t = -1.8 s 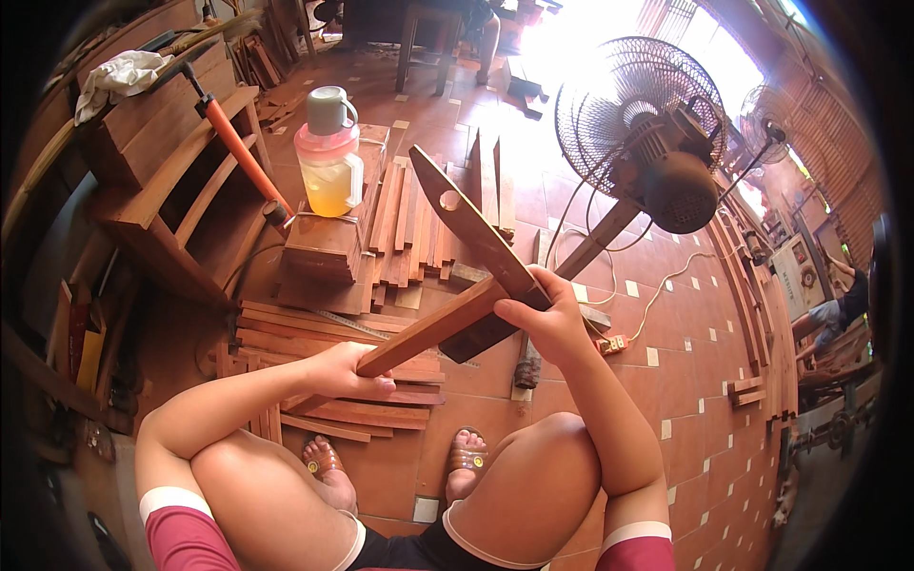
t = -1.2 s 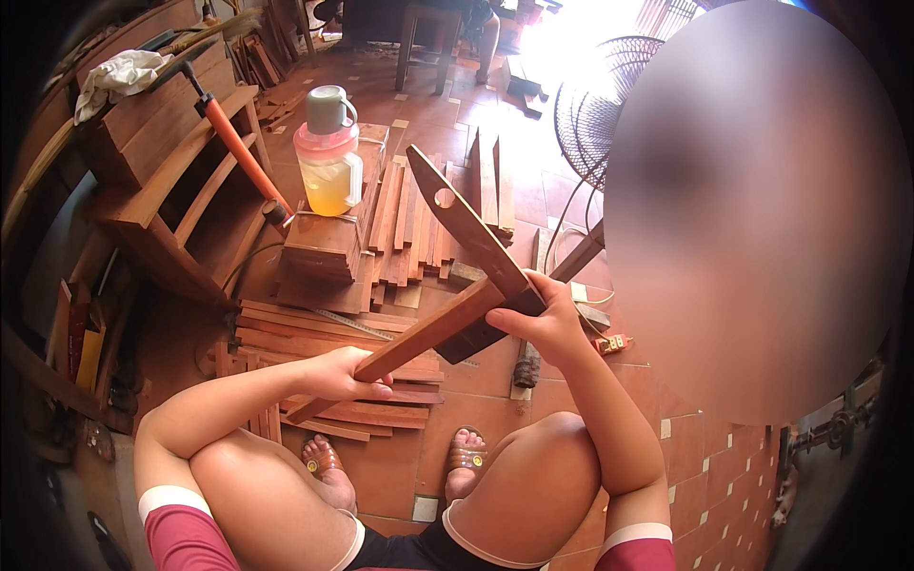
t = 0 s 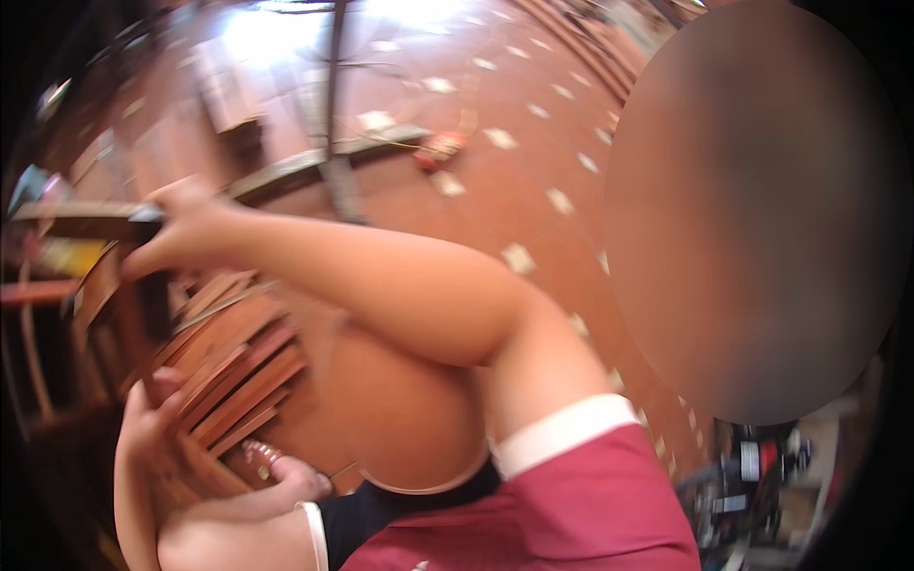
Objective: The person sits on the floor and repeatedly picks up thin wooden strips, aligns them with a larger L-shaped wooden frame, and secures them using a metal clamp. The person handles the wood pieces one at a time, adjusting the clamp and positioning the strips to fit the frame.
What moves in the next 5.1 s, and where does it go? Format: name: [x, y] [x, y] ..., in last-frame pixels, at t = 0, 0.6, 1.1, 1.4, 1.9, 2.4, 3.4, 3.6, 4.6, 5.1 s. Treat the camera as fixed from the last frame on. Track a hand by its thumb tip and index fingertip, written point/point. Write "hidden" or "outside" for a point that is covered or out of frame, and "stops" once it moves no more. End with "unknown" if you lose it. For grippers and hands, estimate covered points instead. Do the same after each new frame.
L-shaped wooden try square: [117, 221] [158, 199] [160, 207] [178, 259] [180, 271] [180, 269] [185, 272] [185, 271] [190, 253] [186, 252]
thin reddish wooden strip: [147, 380] [182, 353] [164, 355] [153, 367] [161, 373] [168, 374] [170, 374] [170, 374] [153, 364] [148, 362]
left hand: [182, 397]/[178, 381] [202, 389]/[201, 373] [180, 387]/[175, 380] [164, 396]/[149, 395] [172, 400]/[165, 396] [182, 405]/[177, 402] [183, 407]/[178, 403] [184, 407]/[177, 403] [166, 380]/[150, 377] [160, 376]/[145, 376]
right hand: [139, 281]/[155, 246] [173, 247]/[174, 215] [187, 252]/[178, 204] [205, 254]/[197, 216] [201, 242]/[203, 229] [195, 225]/[197, 222] [199, 226]/[205, 228] [197, 226]/[203, 229] [204, 254]/[209, 221] [201, 226]/[205, 220]

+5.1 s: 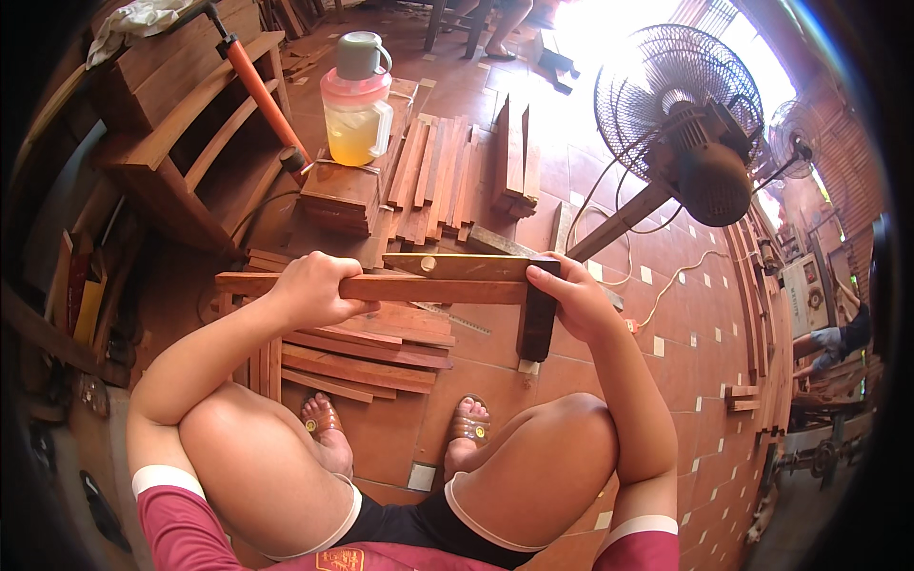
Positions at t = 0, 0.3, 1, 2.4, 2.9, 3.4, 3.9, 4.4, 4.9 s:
L-shaped wooden try square: [496, 267] [493, 269] [493, 271] [536, 207] [532, 203] [538, 204] [560, 207] [572, 212] [570, 208]
thin reddish wooden strip: [370, 287] [368, 288] [368, 289] [377, 275] [383, 275] [384, 273] [381, 264] stops
left hand: [373, 307]/[351, 291] [369, 307]/[348, 291] [370, 309]/[349, 291] [378, 300]/[362, 284] [384, 299]/[369, 284] [382, 298]/[369, 283] [377, 283]/[362, 261] [369, 276]/[357, 251] [373, 276]/[362, 253]
right hand: [531, 269]/[524, 263] [532, 267]/[525, 266] [521, 291]/[522, 269] [561, 247]/[556, 235] [554, 246]/[548, 233] [539, 257]/[525, 241] [535, 262]/[533, 238] [537, 259]/[540, 235] [539, 258]/[542, 235]

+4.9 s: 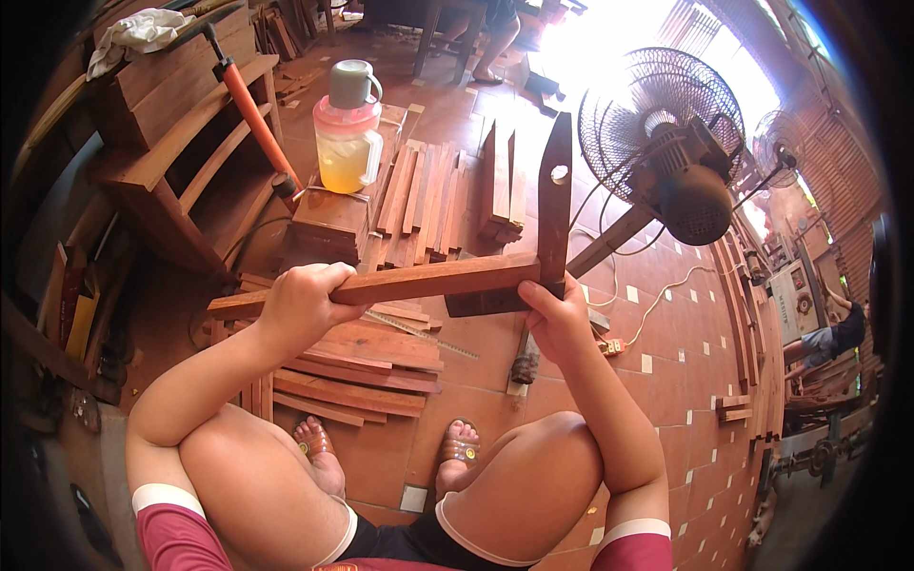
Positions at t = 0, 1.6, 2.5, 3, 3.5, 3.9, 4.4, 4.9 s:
L-shaped wooden try square: [553, 237] [511, 252] [495, 268] [501, 265] [506, 254] [549, 243] stops
thin reddish wooden strip: hidden hidden hidden [326, 323] [334, 313] [358, 277] [400, 313] [401, 315]
left hand: [363, 304]/[352, 282] [265, 331]/[259, 321] [320, 345]/[322, 322] [319, 341]/[321, 321] [311, 316]/[313, 304] [305, 309]/[303, 296] [339, 338]/[341, 328] [343, 339]/[345, 325]
right hand: [523, 286]/[526, 264] [501, 295]/[503, 280] [489, 309]/[493, 293] [495, 305]/[499, 290] [504, 293]/[508, 281] [541, 280]/[539, 269] [559, 289]/[550, 270] [556, 287]/[547, 271]

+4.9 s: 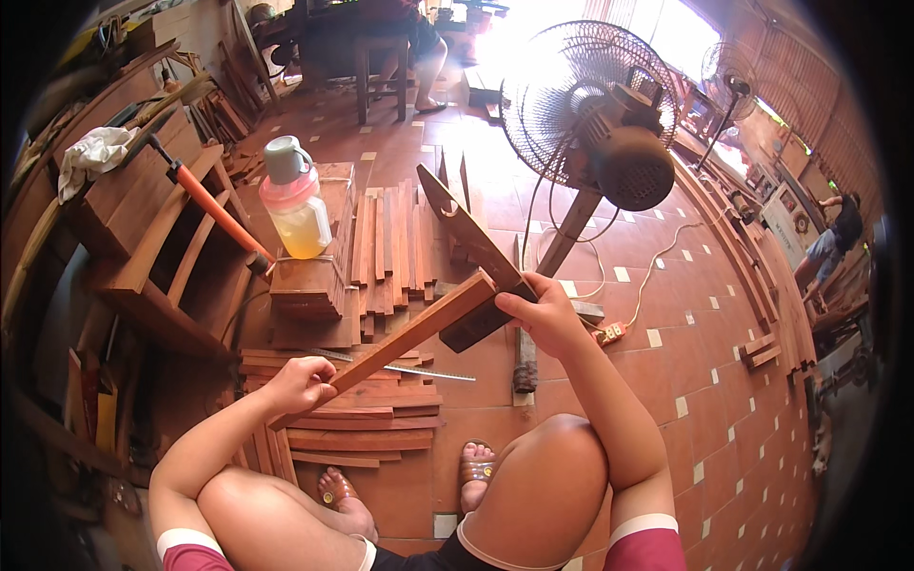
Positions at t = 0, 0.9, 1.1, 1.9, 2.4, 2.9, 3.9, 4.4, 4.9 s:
L-shaped wooden try square: [490, 257] [476, 272] [463, 277] [403, 319] [360, 315] [329, 291] [379, 249] [378, 238] [380, 237]
thin reddish wooden strip: [380, 357] [377, 367] [385, 374] [387, 404] [375, 391] [354, 379] [360, 377] stops
left hand: [332, 389]/[332, 376] [337, 396]/[338, 382] [347, 403]/[348, 390] [401, 439]/[403, 420] [398, 420]/[372, 417] [377, 400]/[364, 404] stops
right hand: [500, 297]/[494, 283] [484, 317]/[485, 298] [475, 321]/[478, 305] [426, 360]/[432, 335] [385, 357]/[396, 330] [352, 330]/[363, 294] [424, 262]/[410, 248] [431, 238]/[408, 239] [437, 243]/[415, 240]

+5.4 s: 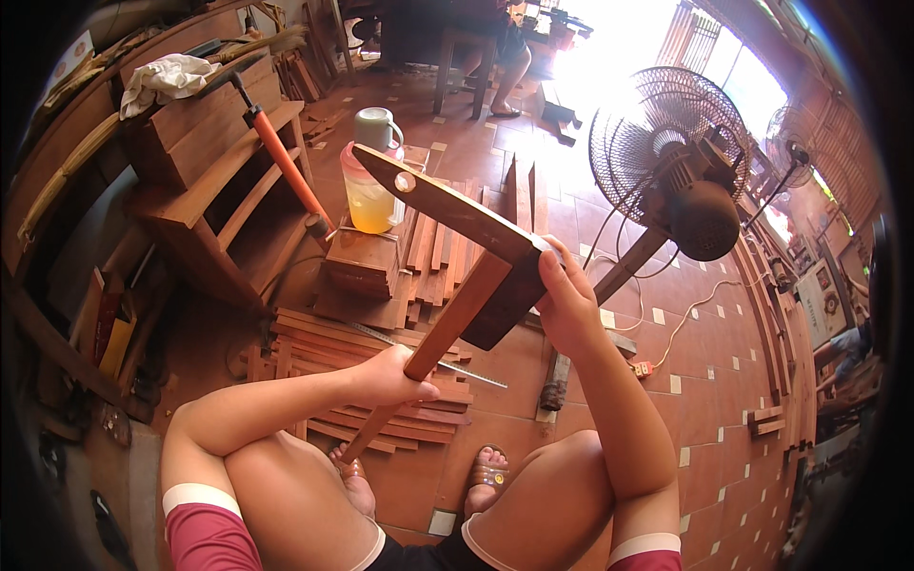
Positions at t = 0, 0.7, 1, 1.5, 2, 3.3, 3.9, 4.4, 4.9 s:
L-shaped wooden try square: [483, 228] [481, 230] [482, 230] [482, 230] [479, 229] [555, 200] [513, 229] [464, 269] [454, 272]
thin reddish wooden strip: [421, 364] [419, 364] [420, 365] [421, 366] [417, 364] [418, 362] [414, 368] [408, 383] [409, 392]
left hand: [438, 395]/[421, 395] [438, 395]/[419, 394] [441, 397]/[419, 395] [439, 398]/[419, 398] [440, 396]/[421, 397] [436, 396]/[415, 395] [423, 406]/[406, 396] [415, 428]/[397, 410] [409, 439]/[392, 423]
right hand: [543, 249]/[519, 245] [532, 252]/[507, 251] [533, 250]/[507, 251] [537, 246]/[504, 247] [513, 276]/[501, 255] [571, 252]/[588, 215] [553, 285]/[551, 230] [521, 317]/[512, 256] [489, 321]/[488, 272]

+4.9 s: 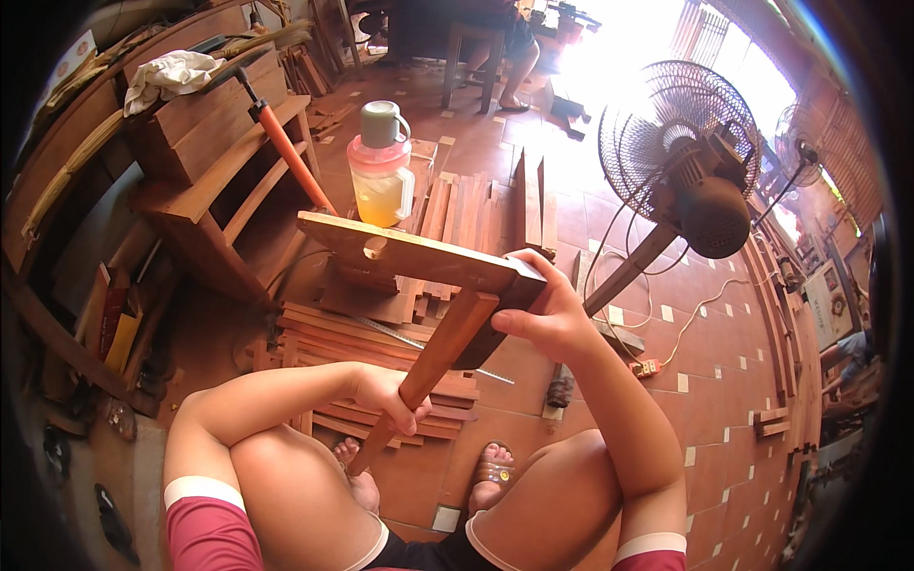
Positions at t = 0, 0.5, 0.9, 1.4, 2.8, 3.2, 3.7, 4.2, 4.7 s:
L-shaped wooden try square: [460, 267] [486, 243] [476, 244] [481, 240] [472, 242] [474, 242] [469, 239] [481, 237] [502, 233]
thin reddish wooden strip: [414, 388] [432, 370] [430, 366] [429, 365] [415, 360] [413, 357] [407, 355] [411, 356] [430, 355]
left hand: [413, 436]/[397, 419] [449, 400]/[438, 396] [450, 397]/[420, 389] [442, 395]/[420, 386] [427, 390]/[411, 386] [423, 390]/[406, 387] [418, 388]/[400, 383] [426, 383]/[408, 385] [440, 359]/[435, 374]
right hand: [495, 317]/[495, 267] [497, 295]/[515, 258] [488, 298]/[508, 265] [490, 289]/[510, 261] [480, 291]/[498, 263] [479, 291]/[497, 264] [478, 289]/[495, 263] [486, 280]/[504, 258] [504, 275]/[523, 253]

